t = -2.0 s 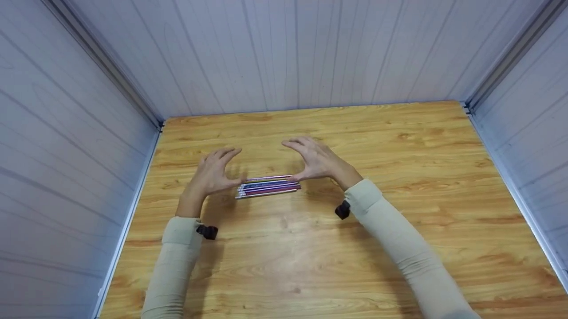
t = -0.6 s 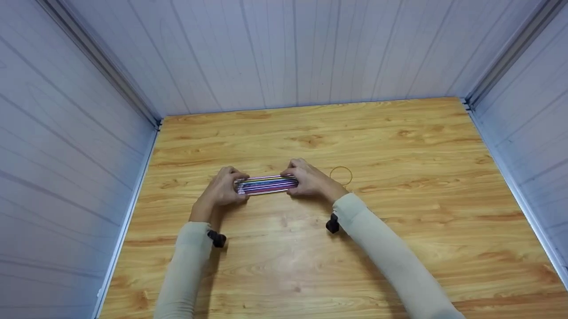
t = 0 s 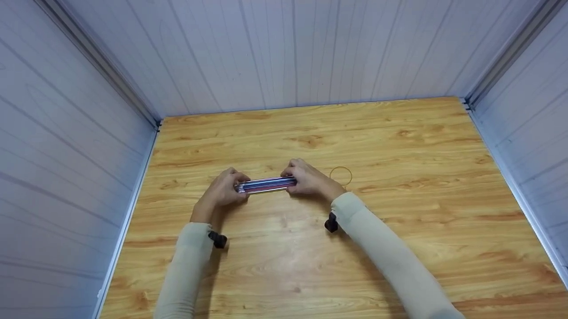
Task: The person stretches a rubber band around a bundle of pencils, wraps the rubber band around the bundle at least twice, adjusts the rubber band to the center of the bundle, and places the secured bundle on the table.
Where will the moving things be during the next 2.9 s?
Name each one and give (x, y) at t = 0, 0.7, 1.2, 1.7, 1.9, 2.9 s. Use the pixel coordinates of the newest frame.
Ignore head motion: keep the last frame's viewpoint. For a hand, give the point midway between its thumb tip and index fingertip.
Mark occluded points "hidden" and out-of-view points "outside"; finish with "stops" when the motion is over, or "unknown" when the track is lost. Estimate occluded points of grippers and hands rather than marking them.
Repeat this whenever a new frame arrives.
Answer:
bundle of colorful pencils: (267, 185) (268, 184) (269, 184) (268, 179) (269, 174) (274, 171)
right hand: (282, 182) (286, 182) (287, 184) (287, 179) (287, 173) (291, 170)

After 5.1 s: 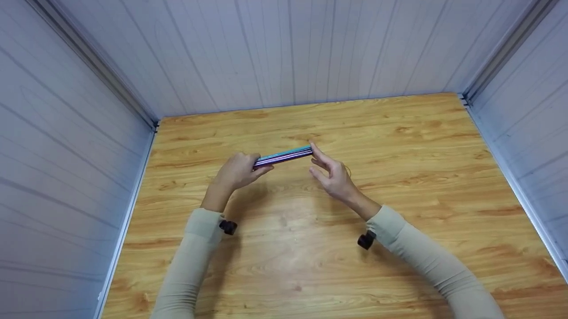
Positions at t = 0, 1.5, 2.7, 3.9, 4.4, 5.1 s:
orange rubber band: (343, 171) (343, 171) (343, 171) (338, 175) (342, 170) (341, 159)
right hand: (308, 154) (326, 147) (336, 148) (336, 166) (338, 159) (333, 152)

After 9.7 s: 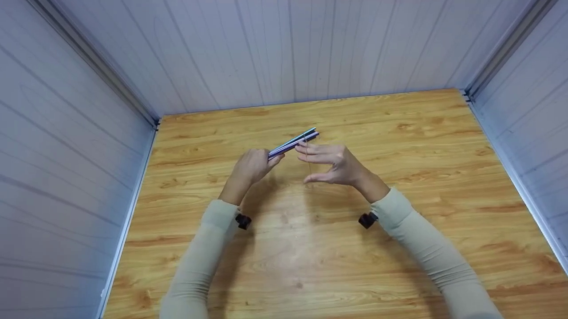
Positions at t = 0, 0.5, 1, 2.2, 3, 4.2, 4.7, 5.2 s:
bundle of colorful pencils: (289, 145) (285, 133) (284, 128) (303, 159) (305, 164) (291, 130) (292, 130) (298, 150)
orange rubber band: (308, 161) (310, 158) (323, 144) (324, 151) (319, 154) (321, 150) (337, 137) (327, 142)
left hand: (272, 159) (274, 151) (275, 147) (279, 165) (285, 172) (282, 150) (280, 147) (276, 156)
right hand: (296, 166) (297, 162) (321, 137) (313, 148) (307, 149) (312, 151) (333, 130) (323, 138)

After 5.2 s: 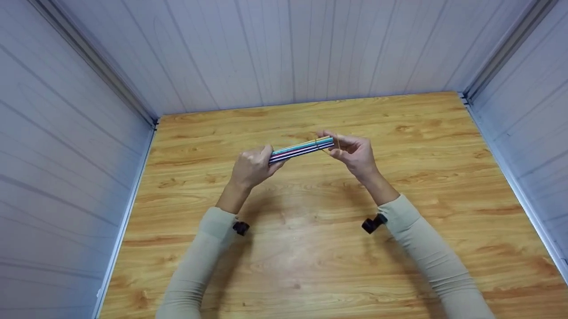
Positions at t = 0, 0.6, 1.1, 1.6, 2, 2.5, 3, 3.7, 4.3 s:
bundle of colorful pencils: (297, 151) (305, 159) (300, 155) (300, 156) (306, 160) (310, 155) stops
orange rubber band: (327, 144) (323, 156) (320, 150) (322, 151) (323, 158) (327, 153) stops
left hand: (275, 157) (280, 163) (277, 162) (279, 163) (287, 162) (293, 155) stops
right hand: (322, 139) (319, 152) (322, 148) (322, 150) (315, 155) (318, 151) (323, 150) (318, 149) (324, 151)

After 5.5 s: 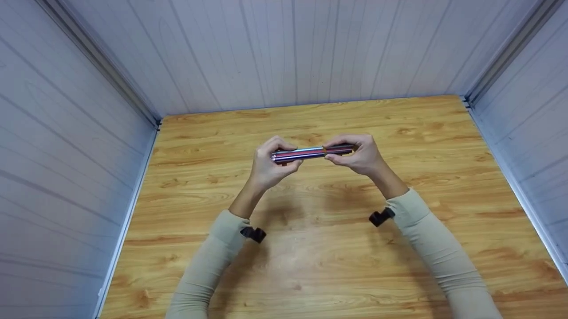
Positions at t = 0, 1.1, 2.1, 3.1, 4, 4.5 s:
orange rubber band: (324, 152) (323, 150) (319, 155) (314, 155) (315, 150) (316, 161)

